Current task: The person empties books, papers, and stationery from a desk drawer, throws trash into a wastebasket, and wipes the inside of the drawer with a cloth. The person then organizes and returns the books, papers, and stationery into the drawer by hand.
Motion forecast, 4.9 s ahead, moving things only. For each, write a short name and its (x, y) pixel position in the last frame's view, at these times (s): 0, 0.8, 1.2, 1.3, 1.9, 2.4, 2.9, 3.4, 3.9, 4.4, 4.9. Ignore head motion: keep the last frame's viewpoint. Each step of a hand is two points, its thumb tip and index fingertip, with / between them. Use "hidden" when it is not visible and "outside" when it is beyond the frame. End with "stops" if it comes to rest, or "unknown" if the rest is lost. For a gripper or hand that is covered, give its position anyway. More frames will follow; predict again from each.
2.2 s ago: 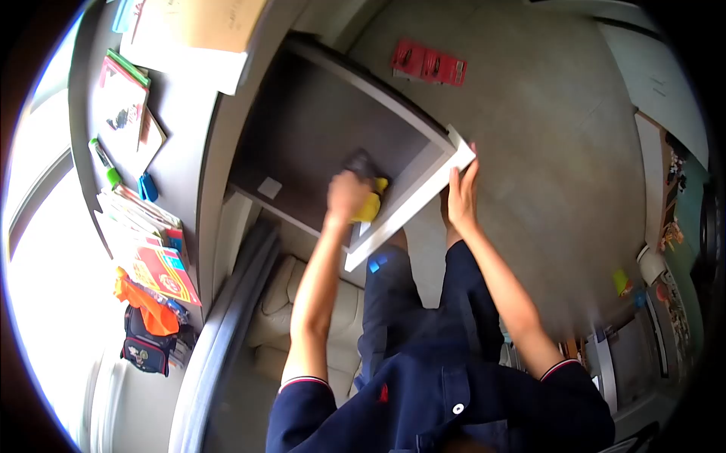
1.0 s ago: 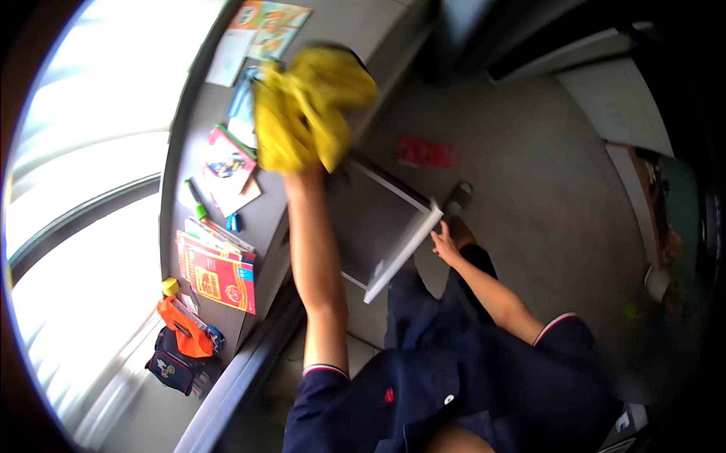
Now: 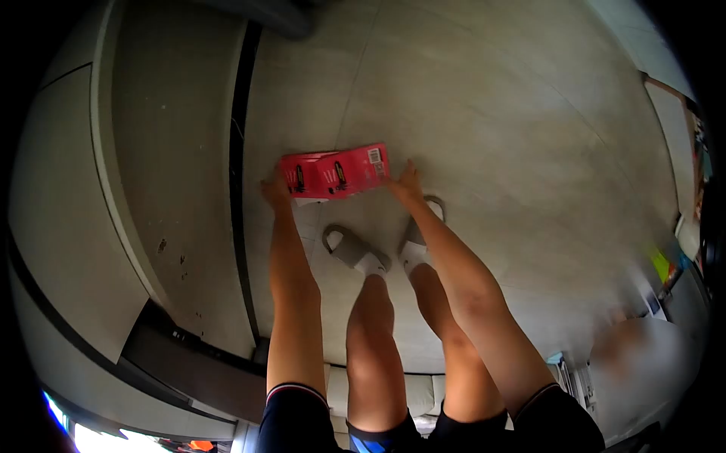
bunch of pink comic books: (336, 172) (352, 176) (496, 345) outside hidden hidden hidden hidden hidden (89, 411) outside
left hand: (287, 163)/(285, 166) (342, 181)/(337, 175) (429, 417)/(409, 364) outside unknown
right hand: (378, 177)/(407, 160) (371, 178)/(394, 150) (468, 297)/(453, 242) (507, 428)/(478, 349) unknown

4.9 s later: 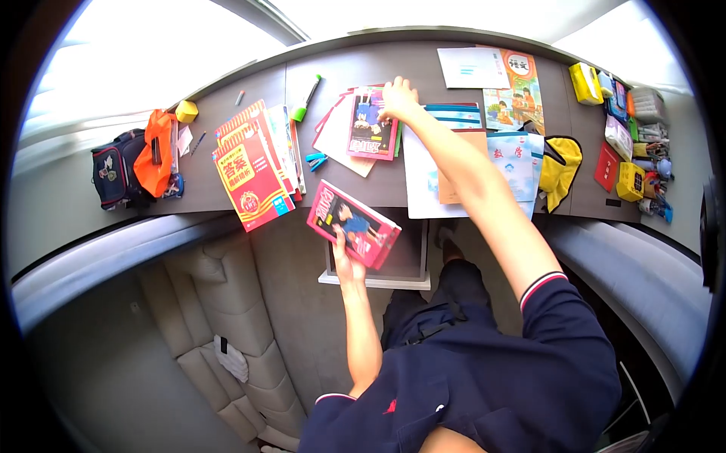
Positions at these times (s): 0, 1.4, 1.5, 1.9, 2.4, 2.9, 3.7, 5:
bunch of pink comic books: (353, 224) (379, 235) (386, 240) (381, 242) (374, 241) (373, 141) stops
small stack of pink and green comic books: (373, 122) (378, 228) (384, 232) (379, 234) (373, 221) (361, 144) (327, 153) hidden
red and yellow answer booklets: (252, 173) (252, 173) (252, 173) (252, 173) (252, 173) (260, 173) (297, 217) (363, 224)
left hand: (335, 230)/(340, 217) (369, 250)/(365, 238) (372, 246)/(368, 236) (370, 247)/(367, 238) (342, 264)/(333, 246) (243, 189)/(238, 187) (267, 248)/(268, 239) (311, 259)/(308, 251)
right hand: (378, 118)/(394, 86) (382, 245)/(386, 231) (384, 243)/(386, 232) (384, 245)/(383, 235) (373, 258)/(373, 247) (361, 150)/(379, 131) (322, 237)/(333, 219) (374, 222)/(380, 214)

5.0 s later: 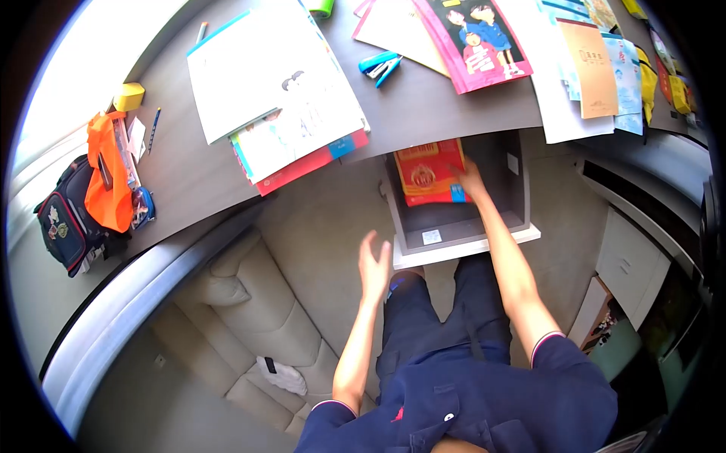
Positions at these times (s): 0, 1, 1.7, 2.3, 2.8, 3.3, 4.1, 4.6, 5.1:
red and yellow answer booklets: (431, 172) (384, 177) (384, 177) hidden hidden hidden hidden hidden hidden
cream study booklets with red border: (315, 162) (301, 192) (439, 168) (423, 163) stops
pair of light blue exercise books: (233, 79) (233, 79) (233, 79) (233, 79) (233, 79) (210, 61) (189, 134) stops
green textbook with children on the cover: (306, 108) (306, 108) (306, 108) (306, 108) (306, 108) (303, 57) (336, 31) (366, 12) (395, 8)
colourful dinosaur comic books: hidden hidden hidden hidden hidden hidden hidden (212, 82) (242, 62)
purple and pink patterned book: hidden hidden hidden hidden hidden hidden (206, 87) (218, 55) (320, 39)
left hand: (384, 244)/(371, 232) (299, 255)/(297, 234) (420, 184)/(429, 183) (243, 227)/(240, 211) (152, 170)/(150, 161) (194, 100)/(202, 106) (181, 153)/(198, 160) (280, 90)/(262, 64) (260, 81)/(219, 92)
right hand: (448, 166)/(450, 153) (279, 114)/(247, 92) (468, 163)/(483, 157) (426, 141)/(440, 129) (305, 247)/(308, 257) (286, 52)/(320, 8) (343, 16)/(351, 8) (368, 14)/outside (414, 15)/outside

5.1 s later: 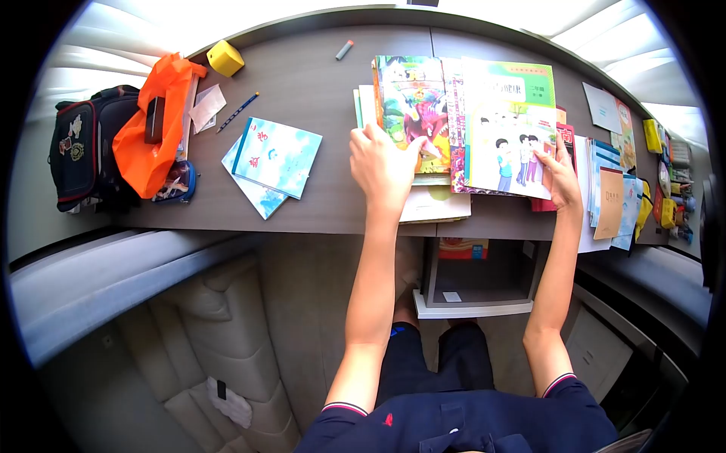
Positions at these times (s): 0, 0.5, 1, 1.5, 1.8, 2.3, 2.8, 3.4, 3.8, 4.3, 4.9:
grey drawer with white front: (478, 276) (478, 276) (478, 276) (478, 276) (478, 276) (478, 276) (487, 267) (487, 283) (528, 289) stops
green textbook with children on the cover: (509, 128) (511, 137) (474, 150) (443, 157) (436, 157) (428, 162) stops
colourful dinosaur comic books: (412, 116) (363, 131) (267, 175) (248, 207) (331, 213) (271, 184) (284, 183) (288, 202) (514, 343) (502, 279) (464, 253)
purple and pink patterned book: (456, 127) (454, 128) (413, 154) (443, 170) (459, 179) (486, 195) stops
left hand: (421, 143)/(373, 126) (332, 151)/(318, 139) (242, 202)/(248, 195) (233, 245)/(226, 233) (301, 257)/(289, 236) (262, 218)/(257, 206) (272, 224)/(276, 215) (276, 232)/(274, 220) (483, 375)/(475, 354) (487, 270)/(470, 266) (444, 301)/(428, 286)
right hand: (536, 152)/(545, 127) (537, 166)/(543, 142) (508, 174)/(511, 145) (471, 176)/(477, 151) (467, 184)/(479, 150) (484, 252)/(489, 236) (464, 292)/(469, 285) (459, 328)/(464, 320) (543, 337)/(522, 327) (511, 279)/(511, 266) (474, 242)/(489, 232)

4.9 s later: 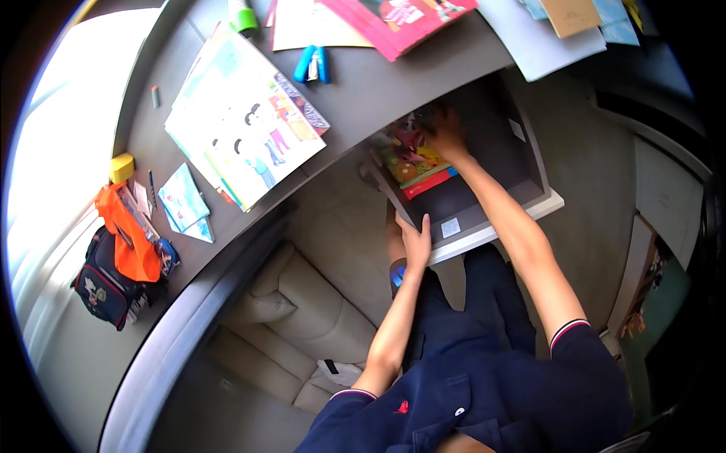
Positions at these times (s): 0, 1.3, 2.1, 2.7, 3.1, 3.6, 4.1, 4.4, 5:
green textbook with children on the cover: (247, 119) (246, 119) (340, 225) (311, 121) (315, 134) (345, 76) (449, 5) (401, 37) (455, 131)
purple and pink patterned book: (303, 104) (303, 104) (214, 289) (204, 189) hidden hidden hidden hidden hidden
white book with pink drawing: (220, 141) (220, 141) (220, 141) (247, 166) (248, 50) outside hidden outside (392, 50)
purple starry-cover book: hidden hidden hidden hidden (261, 132) (230, 102) (220, 142) stops
reddish-brown illustrated book: hidden hidden hidden (140, 219) (140, 219) (140, 219) (140, 219) (169, 112) (169, 100)
left hand: (420, 215)/(396, 206) (240, 160)/(224, 157) (273, 276)/(272, 250) (261, 247)/(247, 228) (257, 231)/(249, 211) (292, 132)/(258, 111) (221, 173)/(196, 182) (216, 159)/(208, 163) (214, 154)/(211, 156)
right hand: (420, 128)/(435, 105) (442, 145)/(445, 122) (359, 213)/(354, 176) (307, 139)/(309, 120) (308, 171)/(323, 116) (331, 84)/(333, 66) (431, 52)/(449, 13) (393, 79)/(408, 50) (489, 148)/(489, 117)

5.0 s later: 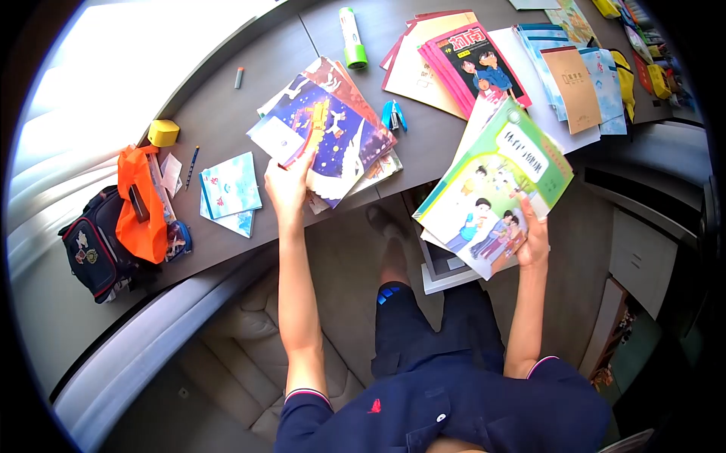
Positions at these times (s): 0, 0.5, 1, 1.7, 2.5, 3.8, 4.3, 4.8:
green textbook with children on the cover: (496, 187) (457, 203) (443, 131) (502, 172) (296, 79) (431, 297) (440, 191) hidden
white book with pink drawing: (479, 125) (470, 139) hidden hidden hidden hidden hidden hidden
purple starry-cover book: (321, 140) (339, 133) (455, 211) (497, 184) (309, 134) (447, 320) (472, 209) (446, 194)
reddish-brown illustrated book: (343, 88) (384, 74) (506, 191) (413, 191) (301, 198) hidden hidden hidden
yellow illustrated Chinese textbook: (380, 170) (380, 170) (380, 170) (380, 170) (270, 122) (408, 289) hidden hidden
left hand: (310, 152)/(296, 153) (327, 144)/(318, 132) (443, 219)/(437, 206) (460, 196)/(448, 171) (310, 149)/(275, 146) (429, 332)/(410, 313) (454, 211)/(443, 207) (428, 237)/(413, 221)
right hand: (523, 199)/(523, 181) (472, 205)/(470, 197) (515, 189)/(484, 186) (495, 188)/(510, 162) (329, 126)/(357, 97) (460, 325)/(470, 298) (476, 199)/(480, 192) (448, 165)/(456, 152)

